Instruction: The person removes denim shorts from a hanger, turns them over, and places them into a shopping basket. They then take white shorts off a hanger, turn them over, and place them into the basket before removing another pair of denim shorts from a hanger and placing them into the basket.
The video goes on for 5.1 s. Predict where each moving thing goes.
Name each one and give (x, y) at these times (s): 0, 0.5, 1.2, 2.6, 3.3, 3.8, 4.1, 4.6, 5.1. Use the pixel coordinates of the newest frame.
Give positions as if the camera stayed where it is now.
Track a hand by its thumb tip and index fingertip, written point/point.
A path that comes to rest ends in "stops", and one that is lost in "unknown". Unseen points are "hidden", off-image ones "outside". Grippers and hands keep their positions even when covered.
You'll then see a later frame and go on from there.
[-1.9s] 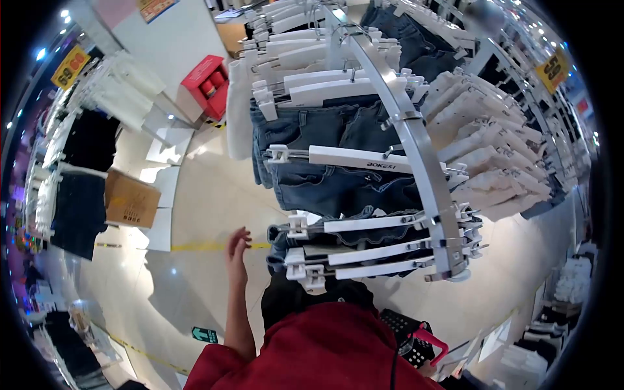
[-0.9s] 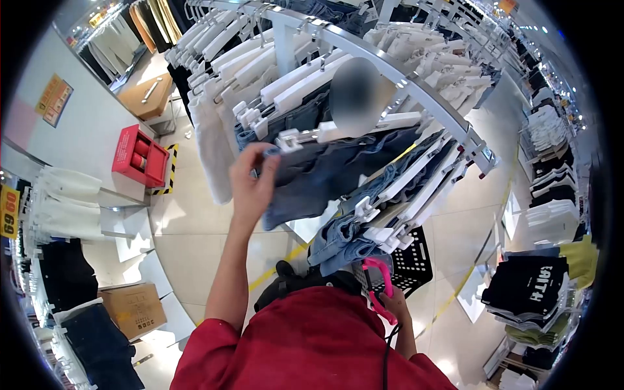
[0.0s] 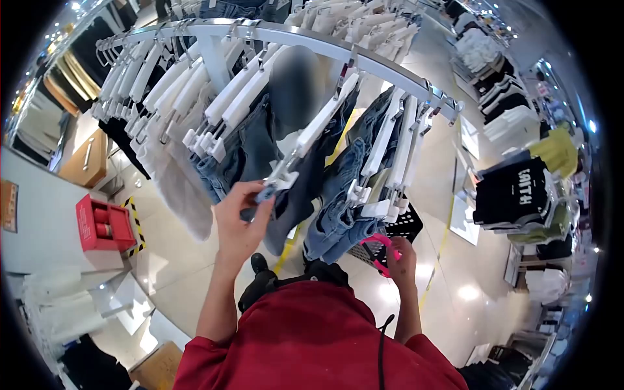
light blue denim shorts: (346, 171) (346, 171) (336, 177) (335, 193) (337, 194) (331, 199) (325, 211) (322, 203) (318, 213)
black shopping basket with pink handles: (390, 239) (350, 271) stops
dark denim shorts on a white hanger: (307, 171) (283, 172) stops
white clip hanger: (382, 136) (382, 136) (363, 132) (351, 138) (359, 136) (360, 142) (373, 148) (384, 146) (380, 148)
left hand: (269, 197)/(264, 188) (270, 223)/(259, 209) (317, 193)/(319, 175) (331, 232)/(329, 213) (341, 241)/(347, 226) (322, 264)/(324, 249) (326, 289)/(332, 279) (325, 296)/(333, 286) (319, 299)/(327, 286)
right hand: (390, 248)/(395, 240) (339, 254)/(364, 218) (368, 242)/(392, 208) (324, 194)/(354, 215) (366, 187)/(375, 210) (376, 174)/(374, 168) (346, 133)/(372, 117) (343, 132)/(355, 109) (336, 132)/(342, 108)

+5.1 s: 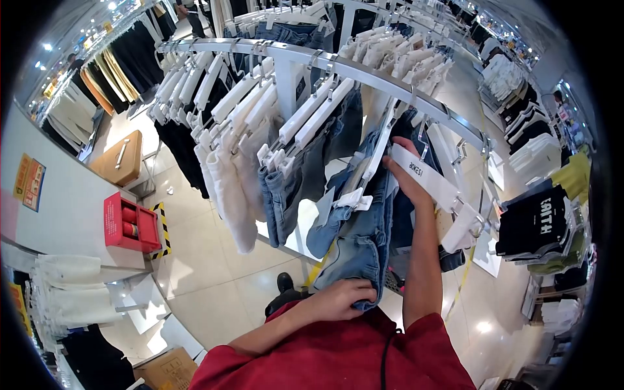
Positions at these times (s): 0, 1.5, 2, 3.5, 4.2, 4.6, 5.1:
light blue denim shorts: (363, 234) (351, 258) (320, 266) (287, 292) (362, 325) (387, 328) (359, 323)
white clip hanger: (426, 177) (408, 176) (418, 163) stops
left hand: (362, 312)/(371, 300) (330, 301)/(333, 292) (295, 296)/(300, 288) (206, 265)/(206, 250) (247, 304)/(240, 279) (387, 317)/(385, 302) (383, 297)/(379, 293)
right hand: (388, 161)/(393, 140) (416, 124)/(397, 136) (343, 243)/(340, 222) (359, 286)/(361, 276) (413, 304)/(408, 294) (403, 311)/(401, 297) (410, 305)/(424, 249)

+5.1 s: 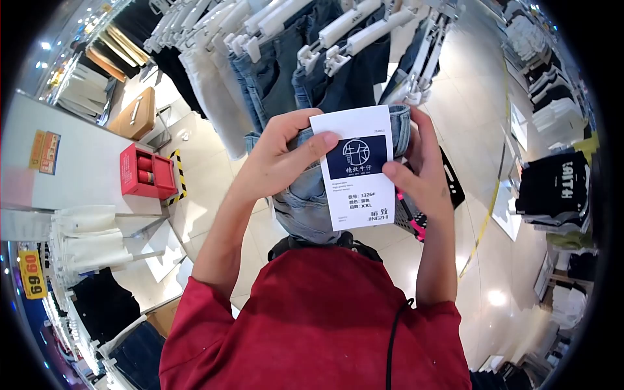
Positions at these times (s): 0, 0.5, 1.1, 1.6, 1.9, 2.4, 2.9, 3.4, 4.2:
light blue denim shorts: (317, 185) (309, 187) (308, 172) (334, 160) (334, 151) (323, 150) (313, 153) (310, 152) (318, 182)
left hand: (337, 138)/(337, 142) (325, 127)/(329, 133) (303, 104)/(316, 106) (266, 95)/(260, 100) (256, 84)/(251, 87) (242, 87)/(239, 92) (228, 96)/(229, 98) (235, 117)/(240, 117) (288, 202)/(303, 148)
right hand: (385, 166)/(400, 106) (371, 165)/(380, 118) (357, 201)/(349, 177) (386, 195)/(374, 170) (397, 224)/(396, 197) (424, 202)/(419, 173) (414, 195)/(414, 170) (397, 194)/(397, 170) (363, 189)/(355, 163)

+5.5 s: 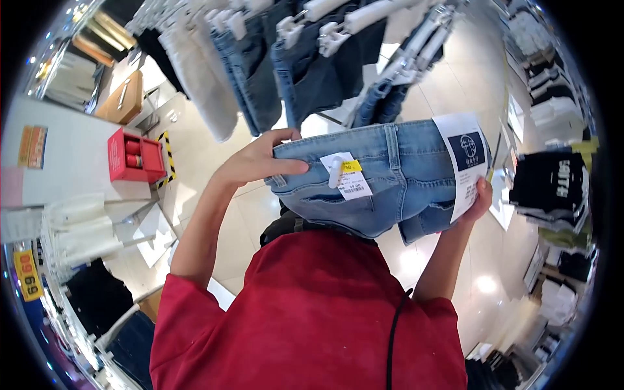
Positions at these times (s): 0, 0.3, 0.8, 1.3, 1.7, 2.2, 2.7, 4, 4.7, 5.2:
light blue denim shorts: (380, 180) (411, 192) (430, 207) (436, 210) (439, 213) (439, 203) (463, 220) (464, 204) (456, 206) (452, 212)
left hand: (308, 167)/(305, 152) (347, 168)/(352, 126) (397, 184)/(399, 132) (412, 187)/(417, 144) (413, 181)/(422, 143) (408, 160)/(410, 132) (467, 185)/(465, 148) (392, 184)/(388, 174) (367, 152)/(364, 140) (355, 177)/(375, 159)
right hand: (485, 182)/(467, 155) (495, 203)/(484, 187) (491, 221)/(487, 205) (486, 220)/(485, 204) (485, 219)/(486, 205) (493, 214)/(496, 203) (491, 217)/(501, 210) (544, 194)/(534, 177) (533, 211)/(524, 203) (531, 222)/(527, 213)

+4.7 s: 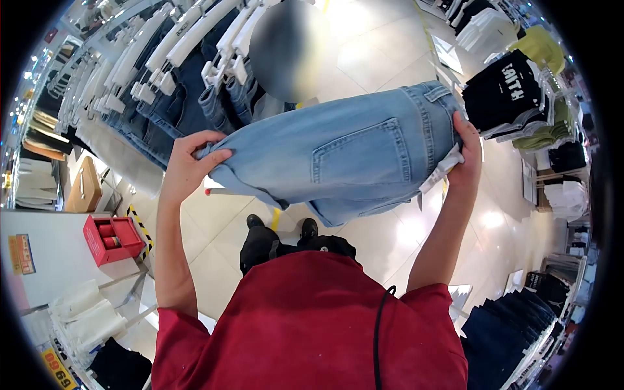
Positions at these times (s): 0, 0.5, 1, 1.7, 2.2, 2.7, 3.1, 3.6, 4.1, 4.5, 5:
light blue denim shorts: (346, 156) (348, 165) (352, 166) (373, 164) (416, 209) (405, 181) (396, 189) (394, 179) (408, 181) (357, 143) (273, 171)
left hand: (230, 152)/(226, 144) (214, 178)/(225, 155) (232, 173)/(234, 159) (253, 152)/(259, 142) (352, 163)/(343, 156) (299, 148)/(297, 138) (302, 150)/(306, 144) (278, 133)/(288, 133) (286, 150)/(282, 138) (363, 198)/(346, 140) (241, 199)/(276, 140)
right hand: (460, 114)/(447, 112) (474, 130)/(465, 124) (470, 133)/(458, 130) (481, 151)/(469, 141) (505, 228)/(510, 206) (510, 195)/(500, 176) (493, 174)/(483, 164) (503, 185)/(493, 175) (498, 182)/(491, 173) (331, 201)/(348, 148) (374, 162)/(380, 106)

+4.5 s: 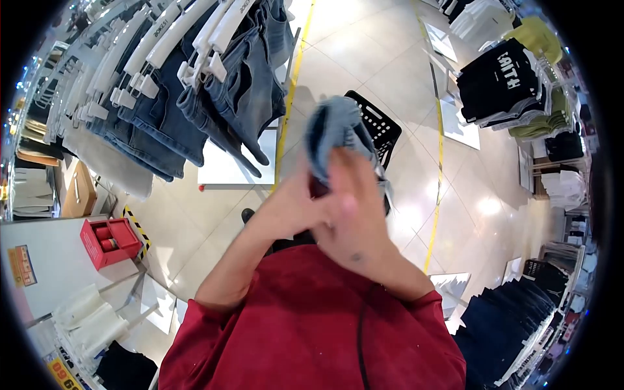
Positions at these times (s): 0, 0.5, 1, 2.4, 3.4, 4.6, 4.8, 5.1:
light blue denim shorts: (341, 141) (247, 180) (241, 165) (243, 148) (336, 134) (321, 142) (320, 137) (332, 133)
left hand: (348, 203)/(331, 136) (214, 211)/(249, 145) (197, 114)/(182, 112) (215, 104)/(207, 103) (285, 178)/(261, 122) (233, 116)/(229, 87) (236, 123)/(231, 85) (244, 119)/(236, 88)
right hand: (315, 204)/(331, 148) (360, 161)/(367, 99) (320, 187)/(324, 176) (367, 175)/(359, 152) (401, 97)/(367, 79) (448, 112)/(449, 99) (448, 114)/(449, 103) (450, 121)/(456, 109)

